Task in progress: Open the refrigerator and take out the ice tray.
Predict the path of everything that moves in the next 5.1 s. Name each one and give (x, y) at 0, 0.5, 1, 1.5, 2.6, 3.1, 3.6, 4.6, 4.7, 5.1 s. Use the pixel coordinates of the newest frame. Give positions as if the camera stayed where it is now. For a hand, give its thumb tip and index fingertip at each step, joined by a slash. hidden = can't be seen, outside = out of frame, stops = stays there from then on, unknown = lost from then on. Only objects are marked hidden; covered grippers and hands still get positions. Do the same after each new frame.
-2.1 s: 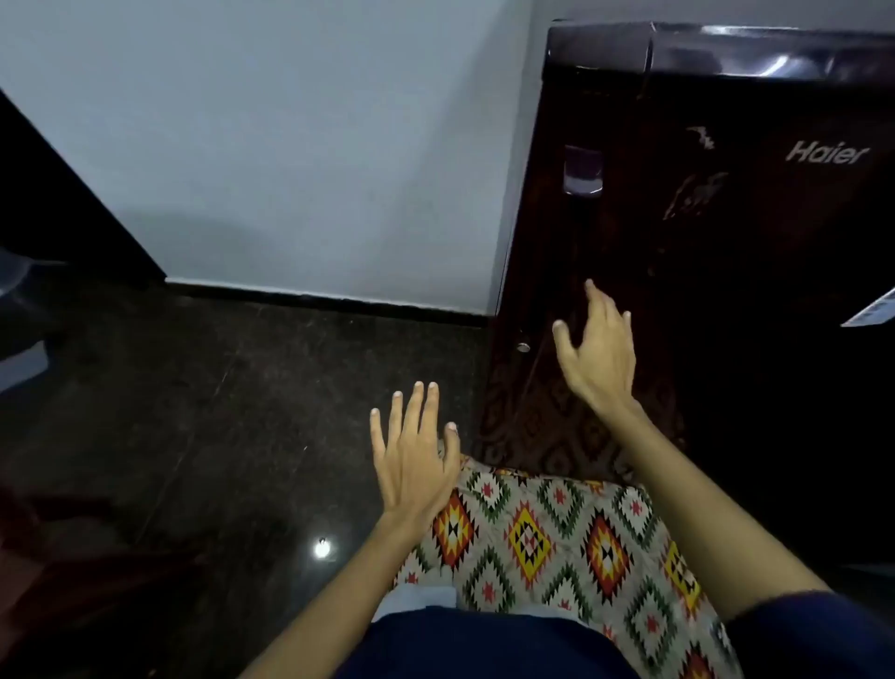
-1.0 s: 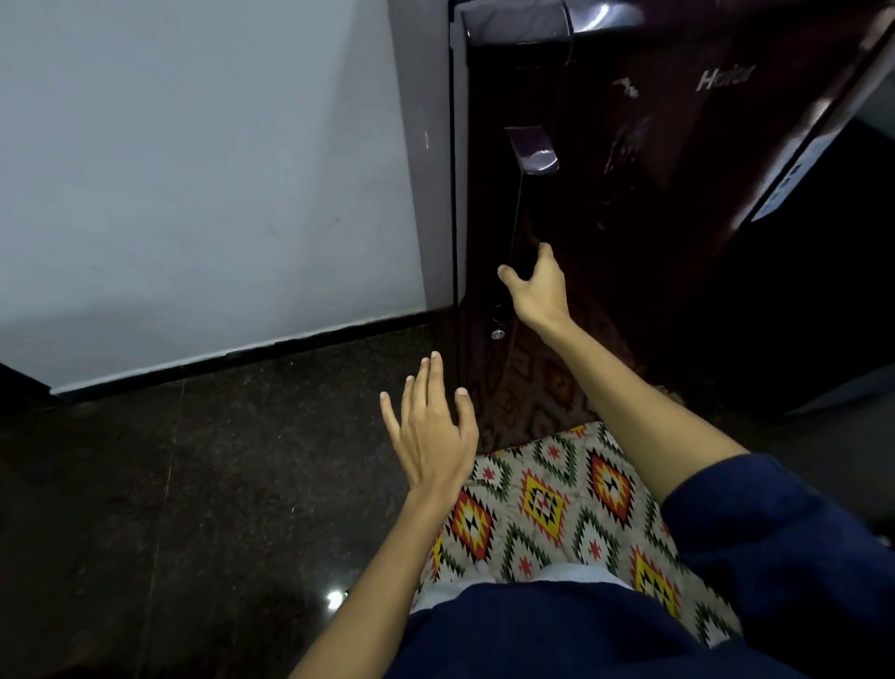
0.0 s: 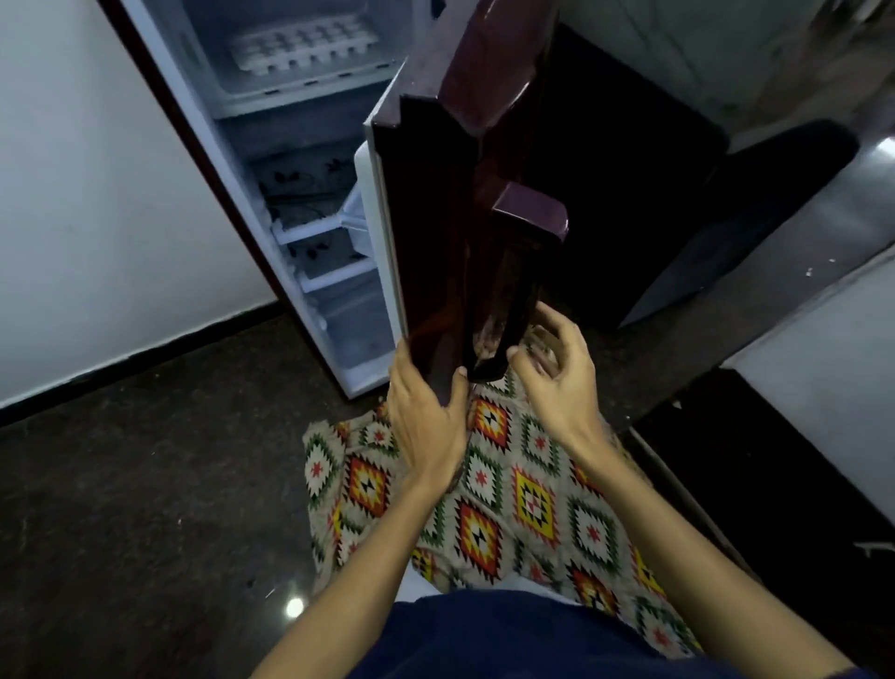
maroon refrigerator door: (461, 224) (521, 236) (573, 253) (595, 250) (609, 234) stops
white plastic ice tray: (303, 45) (303, 45) (303, 45) (303, 45) (303, 45) (303, 45) (308, 51) (347, 128) (366, 157) (450, 264)
left hand: (459, 365)/(403, 336) (590, 399)/(557, 354) (620, 417)/(596, 367) (574, 409)/(545, 360) (381, 286)/(343, 254) (287, 101)/(256, 83) (256, 46)/(215, 41) (305, 117)/(268, 108) (323, 148)/(290, 136) (407, 256)/(372, 225)
right hand: (511, 344)/(535, 300) (605, 386)/(639, 337) (693, 344)/(764, 303) (759, 309)/(821, 266) (477, 239)/(506, 207) (379, 79)/(399, 55) (357, 24)/(365, 17) (413, 101)/(423, 92) (434, 130)/(445, 118) (528, 253)/(535, 238)

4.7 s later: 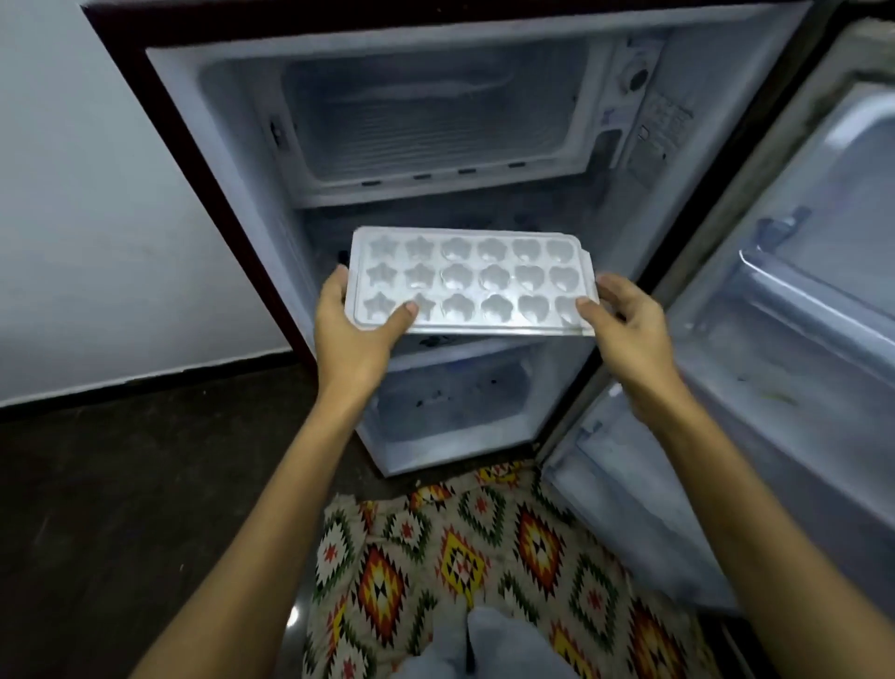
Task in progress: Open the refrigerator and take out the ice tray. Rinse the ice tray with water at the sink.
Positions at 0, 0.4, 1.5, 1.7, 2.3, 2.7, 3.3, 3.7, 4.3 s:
white plastic ice tray: (470, 281) (566, 477) hidden hidden hidden hidden hidden hidden hidden
left hand: (415, 301)/(374, 272) (502, 492)/(459, 417) outside unknown
right hand: (581, 295)/(598, 270) (700, 539)/(712, 502) unknown

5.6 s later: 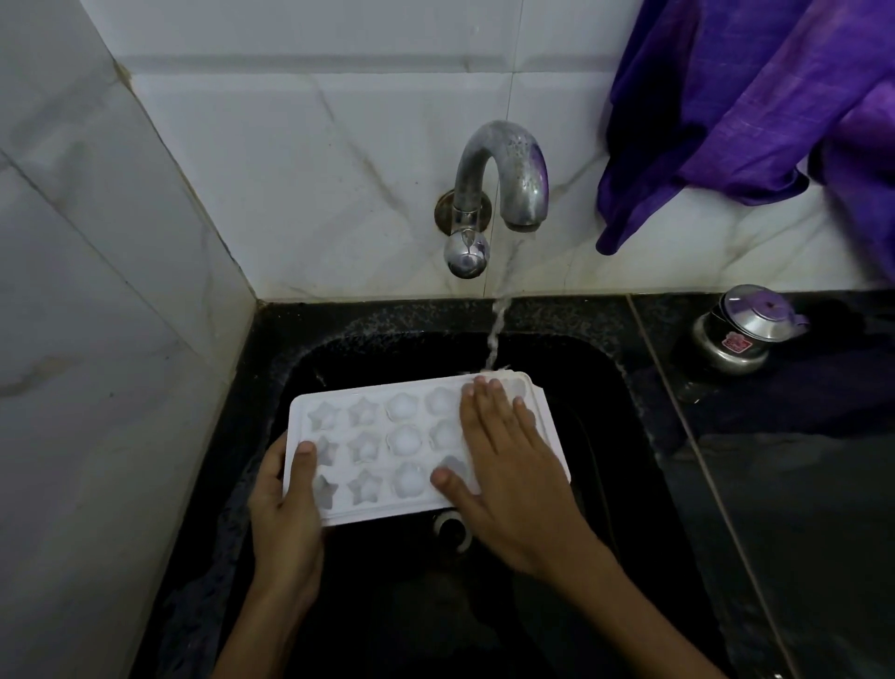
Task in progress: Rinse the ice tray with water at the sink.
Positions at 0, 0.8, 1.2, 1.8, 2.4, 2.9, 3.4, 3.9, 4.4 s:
white plastic ice tray: (424, 447) (436, 426) (425, 418) (462, 422) (464, 414) (476, 413) (509, 408) (531, 412) (548, 394)
left hand: (308, 439)/(309, 418) (312, 414)/(317, 395) (305, 411)/(308, 392) (342, 401)/(354, 413) (332, 392)/(353, 410) (340, 403)/(366, 407) (372, 390)/(398, 396) (397, 389)/(419, 400) (417, 367)/(439, 377)
right hand: (439, 469)/(468, 380) (438, 471)/(484, 361) (463, 491)/(497, 374) (475, 425)/(493, 351) (443, 422)/(468, 347) (449, 427)/(468, 352) (446, 428)/(464, 351) (461, 419)/(469, 349) (474, 395)/(459, 336)

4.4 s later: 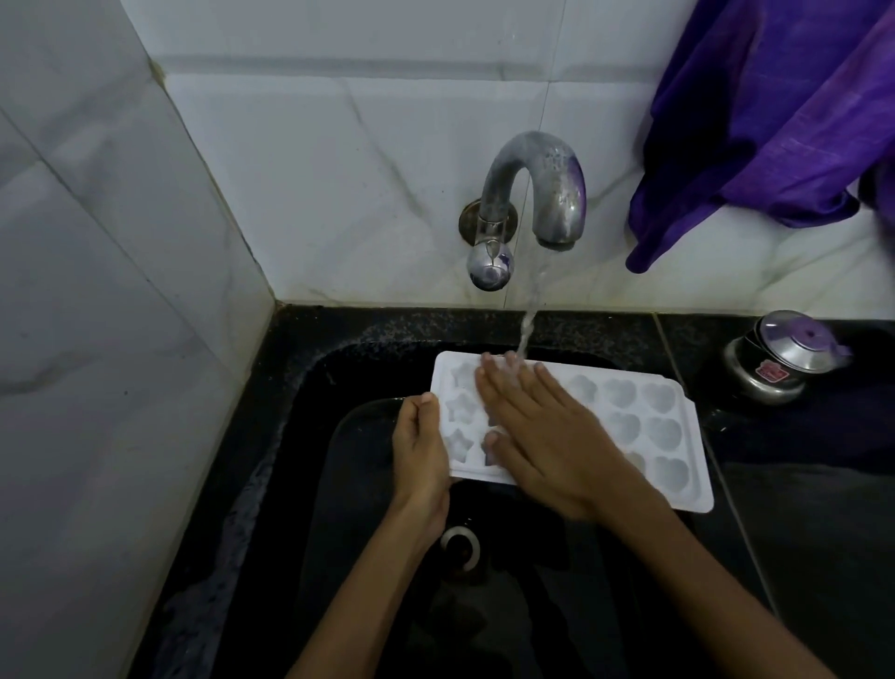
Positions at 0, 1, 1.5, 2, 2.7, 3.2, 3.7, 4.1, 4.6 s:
white plastic ice tray: (566, 430) (555, 423) (568, 415) (480, 423) (467, 498) (464, 576) (477, 559) (464, 570) (443, 472)
left hand: (430, 393)/(452, 404) (423, 410)/(445, 411) (438, 399)/(459, 403) (359, 413)/(378, 412) (348, 478)/(364, 485) (349, 582)/(362, 579) (296, 555)/(285, 590) (325, 560)/(351, 534) (320, 483)/(336, 451)
right hand: (489, 429)/(475, 364) (482, 433)/(487, 363) (482, 471)/(466, 431) (541, 447)/(548, 399) (584, 501)/(571, 480) (575, 586)/(581, 586) (634, 539)/(658, 587) (608, 561)/(600, 610) (477, 450)/(504, 385)

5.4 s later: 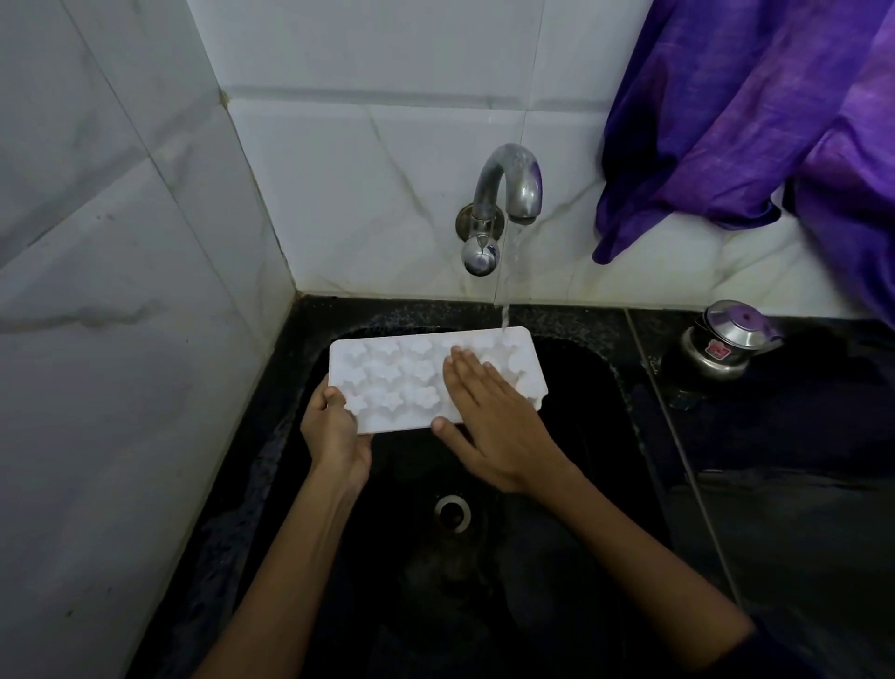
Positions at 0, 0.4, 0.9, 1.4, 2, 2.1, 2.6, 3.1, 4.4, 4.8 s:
white plastic ice tray: (436, 379) (488, 387) (515, 383) (532, 388) (552, 389) (540, 384) (527, 381) (473, 384) (449, 474) (458, 498)
left hand: (336, 387)/(342, 366) (385, 387)/(393, 368) (413, 382)/(421, 364) (428, 384)/(437, 367) (455, 374)/(463, 362) (447, 374)/(453, 361) (431, 376)/(439, 360) (384, 383)/(391, 367) (357, 474)/(355, 478) (370, 501)/(368, 482)
right hand: (433, 418)/(448, 355) (438, 397)/(461, 338) (447, 386)/(472, 329) (450, 383)/(468, 333) (447, 376)/(454, 335) (447, 391)/(442, 356) (477, 369)/(495, 323) (455, 394)/(453, 353) (543, 475)/(543, 462) (557, 507)/(563, 508)

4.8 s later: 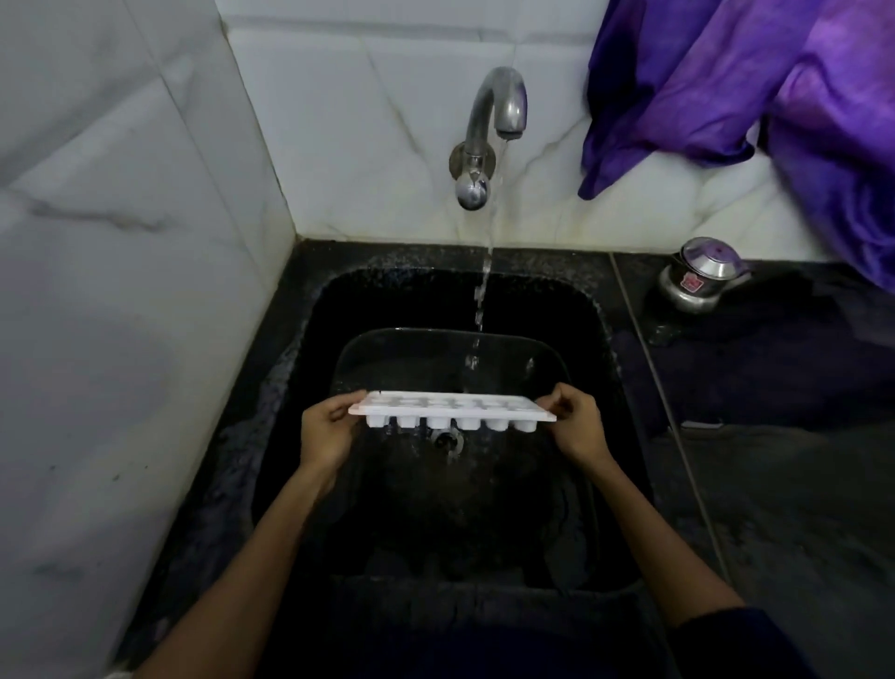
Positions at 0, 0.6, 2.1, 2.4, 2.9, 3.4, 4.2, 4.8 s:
white plastic ice tray: (452, 410) (449, 400) (412, 334) (412, 335) (400, 334) (403, 334) (419, 328) (412, 329)
left hand: (372, 413)/(370, 395) (355, 374)/(378, 380) (329, 318)/(335, 312) (330, 321)/(337, 313) (320, 326)/(324, 319) (321, 325)/(327, 322) (336, 316)/(344, 311) (329, 321)/(338, 318)
right hand: (541, 420)/(546, 417) (541, 401)/(544, 409) (459, 315)/(481, 293) (442, 317)/(476, 292) (446, 317)/(478, 300) (452, 321)/(476, 314) (468, 317)/(493, 309) (465, 322)/(504, 306)

